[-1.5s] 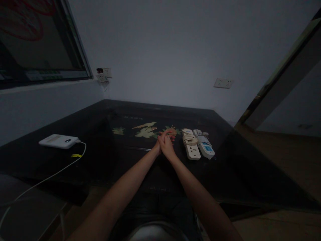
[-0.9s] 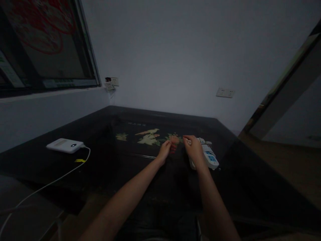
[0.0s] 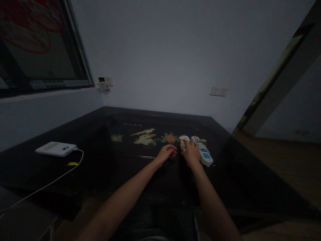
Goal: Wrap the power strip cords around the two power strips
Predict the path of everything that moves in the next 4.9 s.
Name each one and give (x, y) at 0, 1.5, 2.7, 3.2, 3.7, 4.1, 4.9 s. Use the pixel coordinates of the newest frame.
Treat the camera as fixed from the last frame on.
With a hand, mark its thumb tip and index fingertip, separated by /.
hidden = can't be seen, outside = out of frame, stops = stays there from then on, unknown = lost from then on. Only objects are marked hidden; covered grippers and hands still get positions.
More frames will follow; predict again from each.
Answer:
cream power strip with cord: (187, 148) (172, 137) (171, 139) (170, 136) (173, 141) (167, 141) (164, 142)
left hand: (175, 150)/(177, 150) (177, 155)/(170, 137) (173, 147)/(171, 139) (173, 147)/(168, 137) (165, 149)/(167, 139) (157, 150)/(161, 141) (158, 152)/(158, 148)
right hand: (183, 153)/(184, 140) (177, 142)/(179, 138) (175, 146)/(171, 142) (173, 148)/(170, 145) (177, 142)/(177, 137) (183, 141)/(182, 145) (187, 138)/(184, 135)

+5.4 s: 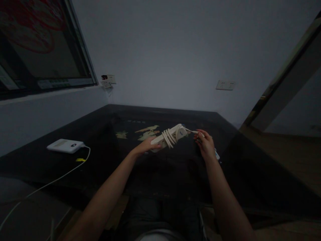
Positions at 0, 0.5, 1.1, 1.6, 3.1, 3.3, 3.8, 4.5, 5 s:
cream power strip with cord: (169, 137) (156, 131) (170, 153) (173, 152) (169, 153) (171, 164) (160, 128) (155, 132) (171, 154)
left hand: (161, 146)/(162, 142) (156, 137)/(156, 135) (163, 158)/(165, 157) (162, 157)/(166, 155) (162, 158)/(162, 155) (160, 164)/(162, 163) (156, 136)/(159, 133) (156, 137)/(155, 134) (165, 157)/(167, 155)
right hand: (197, 132)/(197, 131) (200, 132)/(201, 128) (202, 131)/(204, 128) (193, 134)/(192, 131) (204, 130)/(205, 127) (204, 130)/(205, 127) (200, 131)/(199, 131) (200, 133)/(199, 132) (212, 130)/(213, 129)

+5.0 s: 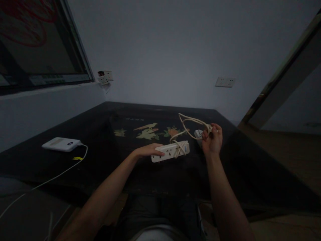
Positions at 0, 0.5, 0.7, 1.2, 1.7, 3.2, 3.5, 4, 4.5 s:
cream power strip with cord: (171, 151) (171, 137) (168, 132) (162, 130) (165, 142) (155, 126) (157, 127) (158, 128) (160, 126)
left hand: (165, 155)/(166, 153) (163, 145)/(165, 142) (161, 140)/(163, 136) (159, 138)/(159, 133) (162, 147)/(164, 143) (154, 134)/(153, 130) (155, 137)/(155, 132) (160, 139)/(157, 130) (160, 139)/(156, 131)
right hand: (212, 127)/(213, 126) (192, 130)/(191, 130) (190, 132)/(189, 133) (189, 135)/(188, 136) (210, 128)/(208, 127) (193, 130)/(193, 132) (196, 129)/(194, 130) (183, 134)/(180, 135) (188, 132)/(187, 133)

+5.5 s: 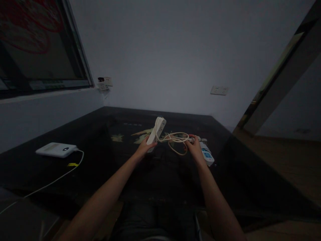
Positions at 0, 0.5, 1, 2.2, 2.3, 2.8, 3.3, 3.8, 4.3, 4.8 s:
cream power strip with cord: (156, 133) (155, 133) (156, 133) (155, 134) (154, 134) (153, 133) (153, 133) (154, 136) (159, 139) (158, 139)
left hand: (157, 143)/(154, 136) (156, 142)/(154, 136) (157, 144)/(156, 137) (155, 142)/(155, 138) (155, 142)/(155, 138) (154, 141)/(154, 136) (154, 142)/(154, 137) (155, 143)/(155, 139) (159, 147)/(160, 143) (158, 147)/(160, 143)
right hand: (183, 140)/(188, 136) (187, 137)/(191, 136) (181, 142)/(183, 139) (182, 140)/(184, 132) (181, 141)/(182, 135) (188, 143)/(188, 132) (208, 134)/(216, 130) (207, 133)/(212, 131) (181, 142)/(181, 138) (172, 149)/(166, 139)

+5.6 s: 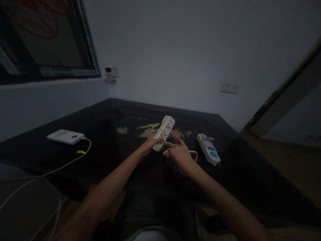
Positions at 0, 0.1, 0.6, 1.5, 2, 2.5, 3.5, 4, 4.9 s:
cream power strip with cord: (164, 133) (163, 133) (162, 133) (169, 133) (168, 132) (165, 129) (164, 129) (168, 133) (179, 145)
left hand: (163, 140)/(165, 137) (163, 141)/(165, 137) (162, 139)/(164, 136) (167, 145)/(168, 140) (167, 142)/(168, 138) (165, 141)/(164, 135) (161, 142)/(162, 135) (162, 146)/(166, 141) (170, 156)/(175, 147)
right hand: (171, 152)/(171, 154) (171, 150)/(170, 152) (173, 143)/(172, 141) (179, 140)/(178, 136) (181, 139)/(176, 131) (176, 139)/(172, 132) (169, 138)/(169, 131) (177, 126)/(180, 124) (193, 108)/(194, 109)

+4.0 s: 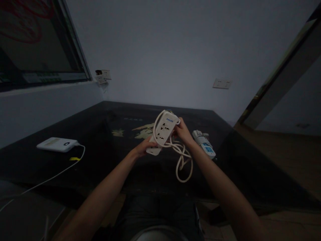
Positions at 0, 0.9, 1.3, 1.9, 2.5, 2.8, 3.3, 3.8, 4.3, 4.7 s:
cream power strip with cord: (162, 132) (174, 143) (166, 134) (163, 134) (165, 141) (165, 143) (167, 146) (166, 144) (169, 144) (168, 139)
left hand: (158, 145)/(161, 140) (165, 155)/(170, 145) (160, 146)/(163, 138) (160, 139)/(163, 135) (163, 144)/(166, 141) (164, 147)/(166, 143) (165, 149)/(166, 145) (165, 149)/(167, 143) (169, 150)/(170, 144) (167, 147)/(168, 141)
right hand: (171, 124)/(174, 122) (185, 105)/(186, 106) (193, 109)/(191, 111) (210, 101)/(204, 104) (188, 104)/(182, 105) (184, 104)/(178, 107) (166, 117)/(162, 118) (152, 128)/(151, 125) (178, 122)/(183, 124) (181, 129)/(182, 123)

